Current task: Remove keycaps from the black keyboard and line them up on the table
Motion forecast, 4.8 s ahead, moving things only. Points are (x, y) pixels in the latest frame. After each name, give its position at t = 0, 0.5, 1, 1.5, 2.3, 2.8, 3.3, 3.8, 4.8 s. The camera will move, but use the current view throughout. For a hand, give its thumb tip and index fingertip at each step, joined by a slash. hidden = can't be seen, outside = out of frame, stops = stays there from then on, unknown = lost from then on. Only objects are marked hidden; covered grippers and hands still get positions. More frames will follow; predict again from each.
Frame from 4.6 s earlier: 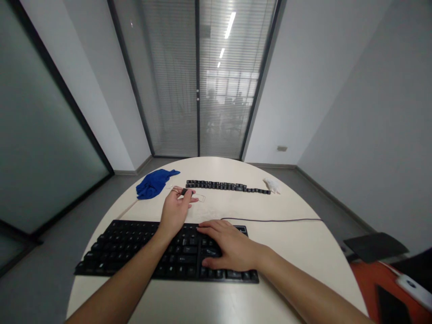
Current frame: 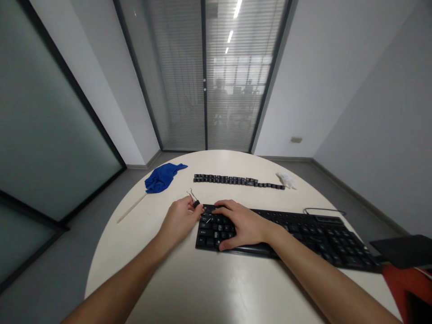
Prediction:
black keycap: hidden hidden (208, 220) (207, 215) (215, 208) (215, 205) (220, 202) (222, 202) (217, 206)
left hand: (203, 205)/(200, 211) (204, 208)/(202, 214) (205, 204)/(201, 210) (204, 199)/(198, 204) (208, 206)/(211, 209) (204, 198)/(203, 201) (208, 203)/(203, 208) (209, 203)/(207, 206) (204, 199)/(204, 203)
right hand: (223, 252)/(212, 213) (223, 252)/(211, 216) (208, 223)/(206, 217) (206, 221)/(207, 212) (213, 212)/(217, 211) (213, 209)/(216, 204) (216, 204)/(222, 202) (217, 203)/(224, 202) (216, 216)/(219, 205)

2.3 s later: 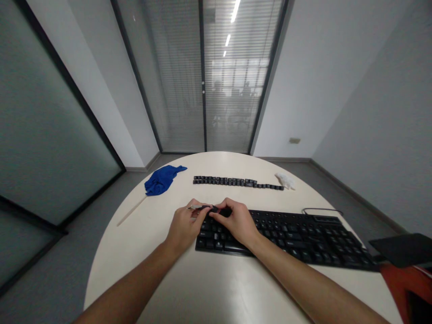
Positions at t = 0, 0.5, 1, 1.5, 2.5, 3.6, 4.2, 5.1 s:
black keycap: (215, 210) (214, 207) (219, 203) (222, 203) (216, 207) (216, 208) (218, 201) (216, 206)
left hand: (208, 207)/(211, 210) (203, 200)/(203, 202) (208, 204)/(203, 209) (209, 205)/(207, 207) (203, 200)/(203, 204) (206, 203)/(206, 207) (201, 200)/(203, 197) (203, 202)/(204, 202)
right hand: (212, 213)/(217, 212) (213, 211)/(215, 205) (216, 205)/(221, 203) (217, 205)/(223, 203) (216, 217)/(218, 206) (215, 217)/(219, 210) (218, 208)/(219, 198) (213, 216)/(216, 203)

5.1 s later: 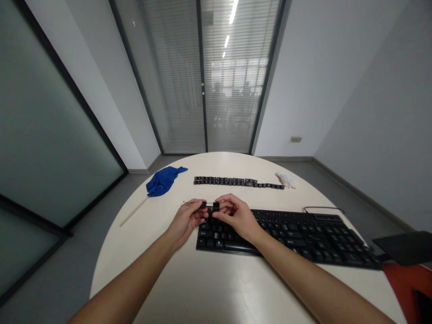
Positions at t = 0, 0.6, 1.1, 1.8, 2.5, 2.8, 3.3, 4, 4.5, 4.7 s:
wire keycap puller with black grip: (203, 205) (206, 208) (206, 211) (195, 201) (199, 211) (202, 221) (201, 217) (210, 221) (214, 220) (209, 214)
black keycap: (216, 206) (220, 209) (216, 214) (222, 210) (218, 216) (219, 213) (216, 212) (224, 213) stops
left hand: (203, 202)/(204, 202) (205, 204)/(208, 204) (205, 205)/(209, 208) (197, 195)/(197, 197) (205, 211)/(206, 212) (209, 228)/(212, 223) (206, 221)/(210, 218) (214, 223)/(217, 219) (217, 222)/(220, 218) (211, 213)/(213, 213)
right hand: (213, 216)/(216, 203) (217, 212)/(219, 209) (215, 215)/(217, 212) (226, 214)/(218, 212) (220, 220)/(218, 210) (222, 216)/(218, 204) (223, 213)/(215, 210) (229, 214)/(219, 211) (228, 212)/(218, 209) (229, 213)/(218, 207)

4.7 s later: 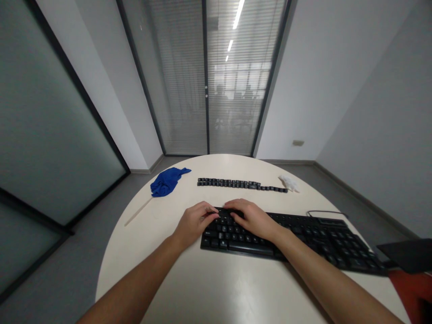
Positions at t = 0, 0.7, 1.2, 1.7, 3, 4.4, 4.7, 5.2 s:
wire keycap puller with black grip: (214, 215) (211, 223) (209, 227) (207, 226) (209, 223) (206, 206) (211, 210) (216, 212)
black keycap: (229, 212) (230, 209) (215, 195) (199, 187) stops
left hand: (217, 214)/(218, 214) (218, 225)/(220, 222) (216, 231)/(219, 227) (213, 228)/(216, 225) (217, 225)/(218, 222) (213, 206)/(213, 208) (217, 213)/(219, 214) (220, 216)/(221, 217)
right hand: (234, 214)/(223, 208) (234, 212)/(226, 206) (213, 197)/(216, 193) (199, 190)/(203, 187) (215, 192)/(212, 190) (227, 217)/(221, 214) (224, 218)/(218, 215) (224, 217)/(215, 213)

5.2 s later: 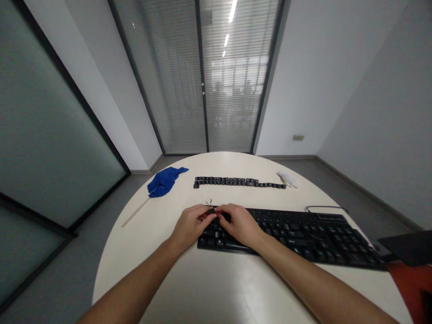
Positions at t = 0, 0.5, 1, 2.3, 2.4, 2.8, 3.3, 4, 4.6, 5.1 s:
wire keycap puller with black grip: (211, 212) (206, 204) (203, 201) (204, 210) (202, 208) (204, 216) (209, 225) (210, 228) (209, 227) (207, 218)
left hand: (215, 215)/(217, 216) (213, 208)/(212, 211) (211, 204)/(209, 206) (211, 211)/(212, 210) (209, 209)/(210, 208) (211, 219)/(213, 217) (209, 223)/(217, 224) (211, 227)/(219, 228) (208, 225)/(217, 226) (208, 219)/(214, 216)
right hand: (219, 216)/(211, 212) (217, 220)/(211, 213) (213, 219)/(211, 215) (214, 218)/(214, 212) (214, 220)/(213, 211) (216, 211)/(213, 211) (217, 211)/(213, 207) (216, 216)/(214, 212) (221, 213)/(216, 209) (223, 212)/(217, 199)

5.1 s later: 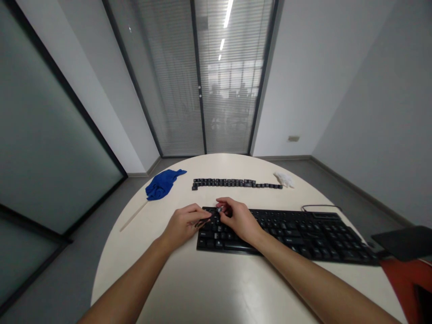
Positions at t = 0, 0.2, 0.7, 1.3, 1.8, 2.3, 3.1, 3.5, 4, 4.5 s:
wire keycap puller with black grip: (206, 220) (201, 213) (203, 229) (201, 230) (201, 227) (202, 228) (204, 229) (204, 219) (207, 216) (203, 208)
black keycap: (221, 208) (221, 205) (209, 192) (203, 190) (200, 188) stops
left hand: (207, 221)/(212, 217) (205, 214)/(207, 212) (200, 229)/(210, 228) (198, 231)/(209, 229) (200, 227)/(208, 226) (199, 227)/(208, 226) (201, 226)/(212, 228) (206, 220)/(211, 217) (212, 217)/(214, 215) (208, 209)/(211, 209)
right hand: (222, 213)/(215, 201) (223, 209)/(217, 200) (212, 195)/(205, 190) (206, 192)/(200, 187) (204, 189)/(200, 185) (202, 188)/(199, 184) (212, 201)/(211, 195) (224, 219)/(219, 216) (223, 220)/(222, 221) (223, 224)/(217, 216)

